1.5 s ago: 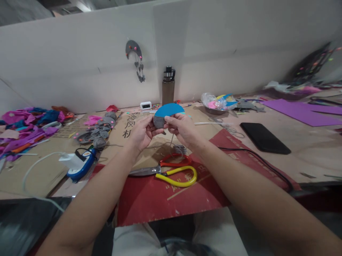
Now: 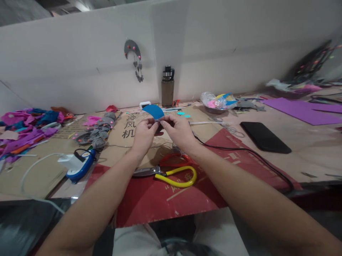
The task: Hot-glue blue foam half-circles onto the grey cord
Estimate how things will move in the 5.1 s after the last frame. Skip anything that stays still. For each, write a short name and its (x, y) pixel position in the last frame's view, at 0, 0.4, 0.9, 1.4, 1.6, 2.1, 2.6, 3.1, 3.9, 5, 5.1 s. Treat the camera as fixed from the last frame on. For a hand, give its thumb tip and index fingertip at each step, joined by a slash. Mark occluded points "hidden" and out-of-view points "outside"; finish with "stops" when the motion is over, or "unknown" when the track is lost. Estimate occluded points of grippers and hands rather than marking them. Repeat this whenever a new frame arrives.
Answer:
blue foam and grey felt crescent: (155, 112) (152, 111) (151, 110) (152, 112) (151, 111) (145, 109) (149, 110) (158, 112) (155, 113) (152, 113) (150, 114)
thin grey cord: (165, 144) (162, 145) (162, 145) (162, 145) (161, 144) (159, 140) (157, 137) (162, 144) (162, 142) (159, 143) (158, 143)
left hand: (162, 122)/(160, 121) (159, 121)/(155, 119) (157, 119)/(152, 118) (156, 120)/(152, 119) (152, 119)/(148, 118) (147, 118)/(145, 117) (151, 117)/(149, 117) (162, 123)/(160, 123) (158, 122)/(155, 122) (154, 122)/(152, 122) (153, 122)/(151, 122)
right hand: (163, 121)/(159, 122) (163, 122)/(163, 122) (162, 123)/(161, 125) (163, 126)/(162, 127) (163, 126)/(161, 129) (162, 128)/(162, 132) (165, 122)/(164, 120) (163, 123)/(163, 124) (170, 117)/(168, 117) (163, 124)/(159, 127) (160, 128)/(156, 131)

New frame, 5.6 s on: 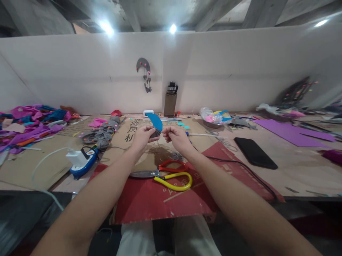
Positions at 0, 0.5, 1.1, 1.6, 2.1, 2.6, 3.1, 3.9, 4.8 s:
blue foam and grey felt crescent: (156, 122) (157, 126) (150, 137) (151, 139) (149, 139) (159, 138) stops
thin grey cord: (161, 146) (162, 150) hidden hidden (146, 151) (146, 151) hidden hidden hidden
left hand: (156, 129)/(155, 129) (157, 132)/(156, 133) (156, 144)/(149, 144) (150, 136)/(145, 141) unknown
right hand: (167, 131)/(164, 132) (159, 139)/(159, 136) (167, 133)/(167, 135) (158, 140)/(157, 139) (151, 148)/(150, 143) (166, 126)/(164, 126) (170, 125)/(169, 126) (173, 124)/(171, 126) (173, 124)/(170, 125)

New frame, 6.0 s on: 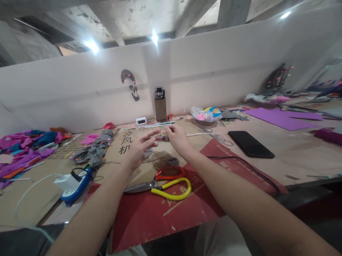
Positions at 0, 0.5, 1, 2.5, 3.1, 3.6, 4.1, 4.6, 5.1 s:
blue foam and grey felt crescent: (148, 149) (148, 149) (148, 149) (148, 149) (148, 149) (148, 149) (146, 149) (147, 144) (146, 135)
thin grey cord: (140, 163) (140, 163) (140, 163) (140, 163) (140, 163) (140, 163) (140, 163) (150, 159) (155, 155)
left hand: (156, 139)/(161, 131) (155, 137)/(163, 129) (153, 135)/(162, 130) (151, 133)/(153, 136) (152, 135)/(153, 138) (151, 133)/(153, 143) unknown
right hand: (165, 128)/(165, 132) (162, 131)/(160, 130) (164, 129)/(163, 131) (157, 135)/(153, 134) (155, 136)/(153, 133) (155, 139)/(155, 142) (152, 149)/(154, 147) (153, 153)/(152, 146) (153, 146)/(153, 140)

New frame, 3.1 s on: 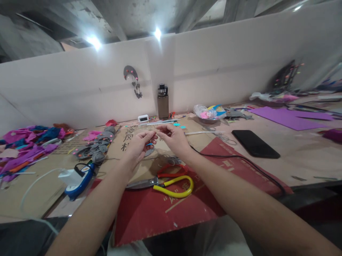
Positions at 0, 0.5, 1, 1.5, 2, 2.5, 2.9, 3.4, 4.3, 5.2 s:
blue foam and grey felt crescent: (150, 146) (150, 146) (148, 147) (149, 142) (149, 132) (145, 130) (148, 132) (149, 129) (141, 123) (135, 124)
blue hot glue gun: (180, 138) (180, 138) (180, 138) (180, 138) (180, 138) (180, 138) (180, 138) (180, 138) (180, 138) (173, 124)
thin grey cord: hidden hidden (152, 158) (152, 156) (157, 152) (160, 149) (161, 152) (151, 140) (151, 150) (145, 148)
right hand: (158, 133)/(156, 130) (158, 136)/(158, 139) (155, 146)/(156, 144) (155, 150)/(155, 143) (155, 143)/(156, 137) (156, 140)/(156, 143) (159, 140)/(158, 140) (154, 139)/(150, 139) (171, 124)/(169, 126) (176, 133)/(176, 129)

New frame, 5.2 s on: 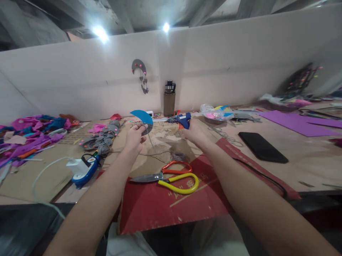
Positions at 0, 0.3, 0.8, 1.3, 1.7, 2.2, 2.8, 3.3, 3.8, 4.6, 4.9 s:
blue hot glue gun: (182, 120) (174, 115) (168, 122) (168, 122) (168, 122) stops
right hand: (182, 130)/(182, 126) (173, 127)/(172, 120) (167, 132)/(165, 128) (166, 133)/(166, 126) (167, 132)/(166, 125) (167, 133)/(166, 125) (167, 132)/(165, 121) (168, 132)/(166, 122) (168, 132)/(167, 122) stops

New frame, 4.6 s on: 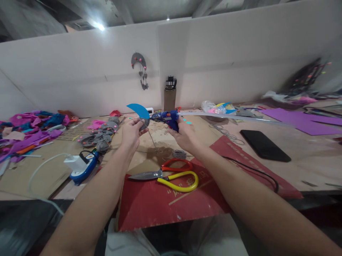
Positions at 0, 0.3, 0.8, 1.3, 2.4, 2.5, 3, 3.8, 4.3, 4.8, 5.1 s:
blue foam and grey felt crescent: (141, 112) (140, 112) (144, 113) (146, 112) (136, 113) (138, 113) (148, 117) (148, 114) stops
blue hot glue gun: (169, 118) (171, 117) (169, 118) (169, 119) (177, 123) (179, 125) (183, 126) stops
thin grey cord: (152, 140) (152, 140) (152, 142) (152, 141) (145, 136) (146, 136) (149, 143) (162, 141) stops
left hand: (146, 120)/(143, 120) (144, 119)/(141, 119) (150, 122)/(147, 123) (151, 122)/(150, 123) (141, 119)/(138, 120) (142, 119)/(139, 120) (146, 124)/(147, 119) (150, 120)/(149, 121) (149, 119)/(147, 121) stops
right hand: (169, 129)/(168, 118) (170, 128)/(169, 117) (167, 129)/(167, 119) (167, 129)/(167, 120) (177, 131)/(181, 132) (179, 132)/(184, 133) (144, 125)/(152, 121) (158, 120)/(158, 122) stops

